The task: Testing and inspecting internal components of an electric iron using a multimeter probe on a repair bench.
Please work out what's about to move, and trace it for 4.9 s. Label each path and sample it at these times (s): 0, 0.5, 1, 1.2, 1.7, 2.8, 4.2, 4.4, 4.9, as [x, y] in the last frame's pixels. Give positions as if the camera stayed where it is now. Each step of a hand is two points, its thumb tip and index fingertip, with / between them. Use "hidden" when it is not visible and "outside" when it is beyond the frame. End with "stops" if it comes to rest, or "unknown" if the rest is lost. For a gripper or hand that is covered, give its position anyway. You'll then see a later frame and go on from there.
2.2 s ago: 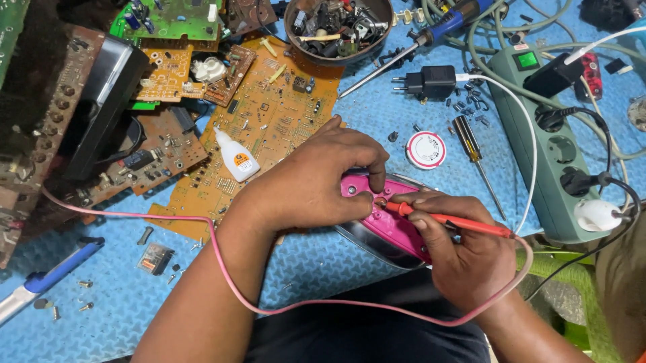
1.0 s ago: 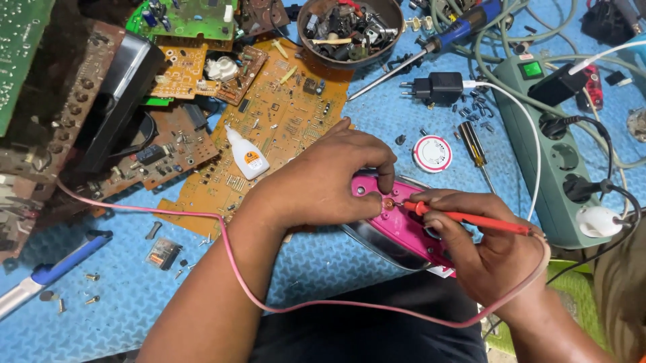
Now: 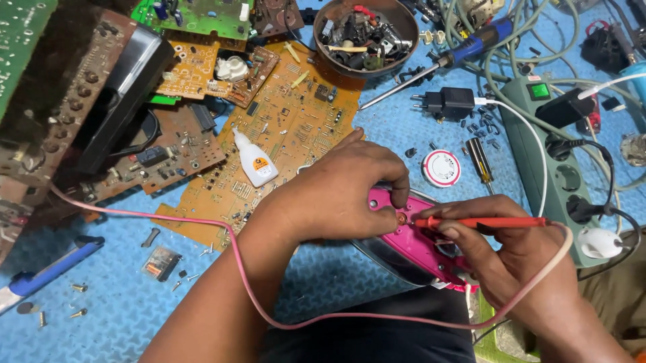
red multimeter probe: [481, 223] [473, 247] [474, 253] [467, 252] [455, 263] [460, 257] [476, 246] [469, 248] [469, 249]
pink electric iron: [410, 239] [407, 235] [402, 235] [399, 238] stops
right hand: [451, 227]/[449, 215] [440, 248]/[436, 230] [439, 248]/[436, 237] [434, 251]/[432, 232] [433, 264]/[421, 235] [427, 256]/[419, 234] [442, 241]/[439, 228] [438, 247]/[432, 233] [440, 249]/[432, 230]

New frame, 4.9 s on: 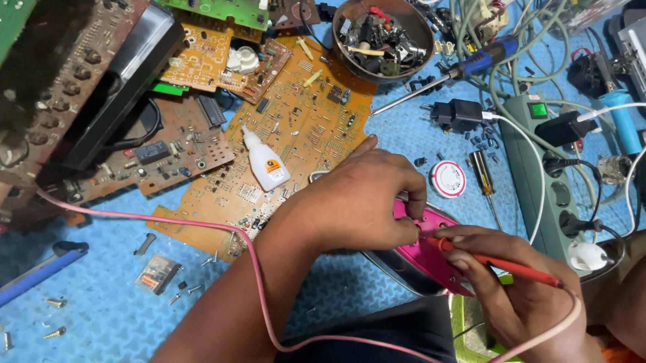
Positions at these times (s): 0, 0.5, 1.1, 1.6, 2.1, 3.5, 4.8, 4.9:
red multimeter probe: [493, 262] [498, 262] [483, 269] [499, 261] [490, 234] [472, 293] [461, 291] [462, 292]
right hand: [463, 261]/[454, 242] [464, 255]/[461, 245] [452, 266]/[450, 248] [467, 257]/[461, 241] [457, 240]/[455, 227] [456, 290]/[434, 275] [467, 318]/[439, 283] [467, 318]/[440, 284]

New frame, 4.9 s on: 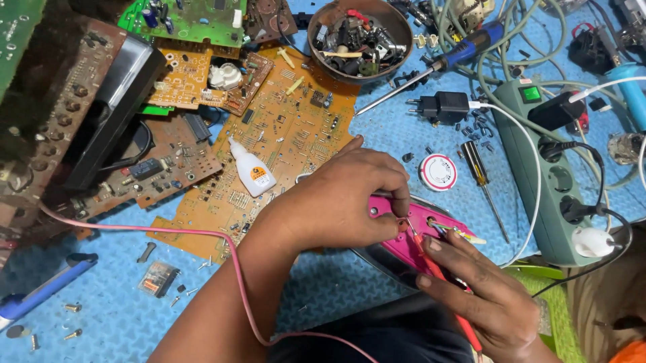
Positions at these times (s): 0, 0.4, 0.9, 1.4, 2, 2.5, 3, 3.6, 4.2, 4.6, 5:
red multimeter probe: [444, 285] [483, 295] [460, 232] [439, 232] [444, 241] [460, 226] [449, 226] [458, 221] [454, 217] [455, 224] [441, 237]
left hand: [396, 226]/[401, 218] [402, 227]/[399, 218] [397, 210]/[397, 195] [400, 218]/[397, 199] [402, 223]/[398, 202] [396, 220]/[401, 202] [398, 223]/[401, 202] [400, 220]/[400, 214] [405, 220]/[407, 216] [399, 211]/[402, 205] [403, 219]/[401, 210]
right hand: [448, 311]/[423, 279] [466, 290]/[460, 272] [439, 238]/[428, 231] [422, 244]/[410, 228] [417, 245]/[414, 232] [428, 227]/[428, 218] [416, 231]/[418, 218] [424, 225]/[425, 214] [419, 224]/[422, 213] [418, 230]/[424, 222] [413, 249]/[413, 235]

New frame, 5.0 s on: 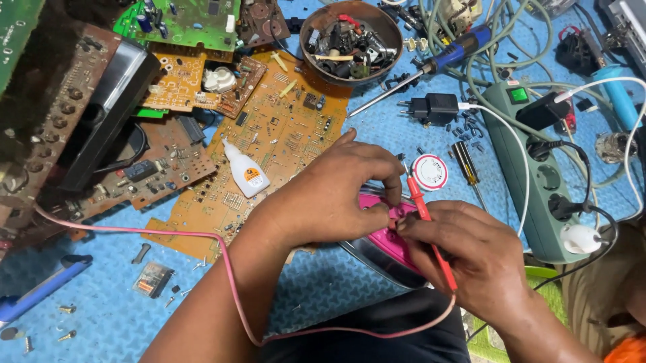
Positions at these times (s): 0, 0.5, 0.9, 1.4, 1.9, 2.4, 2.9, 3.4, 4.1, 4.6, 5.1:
red multimeter probe: [431, 234] [447, 228] [434, 242] [441, 231] [436, 230] [449, 225] [485, 272] [461, 277] [460, 275] [465, 270] [466, 270]
left hand: [394, 217]/[392, 209] [390, 219]/[391, 211] [399, 226]/[393, 205] [395, 227]/[393, 203] stops
right hand: [404, 246]/[403, 232] [430, 230]/[419, 226] [421, 246]/[411, 239] [411, 240]/[412, 230] [408, 239]/[410, 228] [425, 231]/[421, 224] [462, 267]/[459, 245] [442, 278]/[442, 258] [441, 274]/[434, 254] [443, 267]/[433, 246] [444, 268]/[433, 251]

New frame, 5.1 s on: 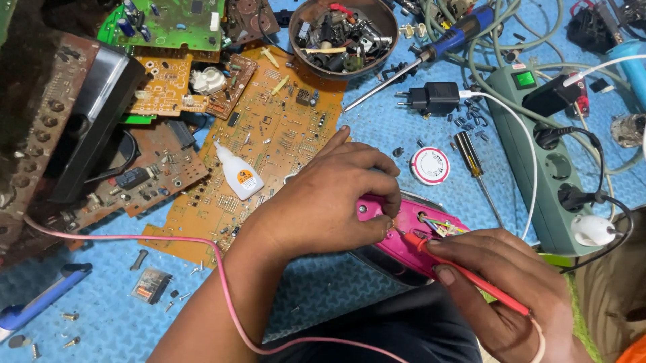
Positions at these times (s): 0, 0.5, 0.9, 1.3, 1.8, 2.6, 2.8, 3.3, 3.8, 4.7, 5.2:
red multimeter probe: [464, 271] [468, 271] [456, 270] [462, 268] [461, 267] [465, 270] [462, 266] [493, 261] [491, 239] [480, 241] [470, 244]
right hand: [442, 269]/[431, 251] [441, 271]/[433, 253] [436, 269]/[427, 251] [440, 266]/[430, 245] [437, 261]/[426, 247] [435, 271]/[434, 250] [433, 263]/[425, 247] [448, 259]/[446, 242] [448, 245]/[449, 230] [440, 246]/[438, 232] [434, 248]/[425, 224]

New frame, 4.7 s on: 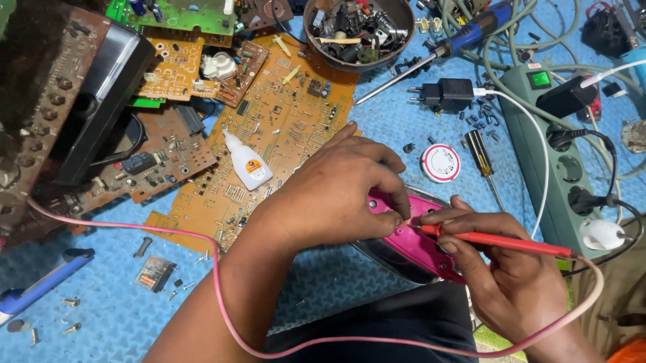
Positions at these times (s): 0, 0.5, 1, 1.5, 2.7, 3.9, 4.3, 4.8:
red multimeter probe: [493, 240] [483, 243] [483, 244] [490, 233] [491, 233] [481, 226] [477, 239] [479, 243]
left hand: [396, 221]/[405, 219] [396, 220]/[406, 218] [401, 218]/[405, 200] [405, 223]/[424, 157] [406, 220]/[416, 159] [398, 222]/[418, 164] [393, 224]/[411, 177] [388, 228]/[405, 188]
right hand: [451, 244]/[449, 229] [445, 246]/[437, 221] [442, 245]/[439, 226] [448, 235]/[447, 221] [448, 236]/[447, 220] [440, 230]/[438, 213] [440, 235]/[433, 223] [441, 237]/[435, 225]

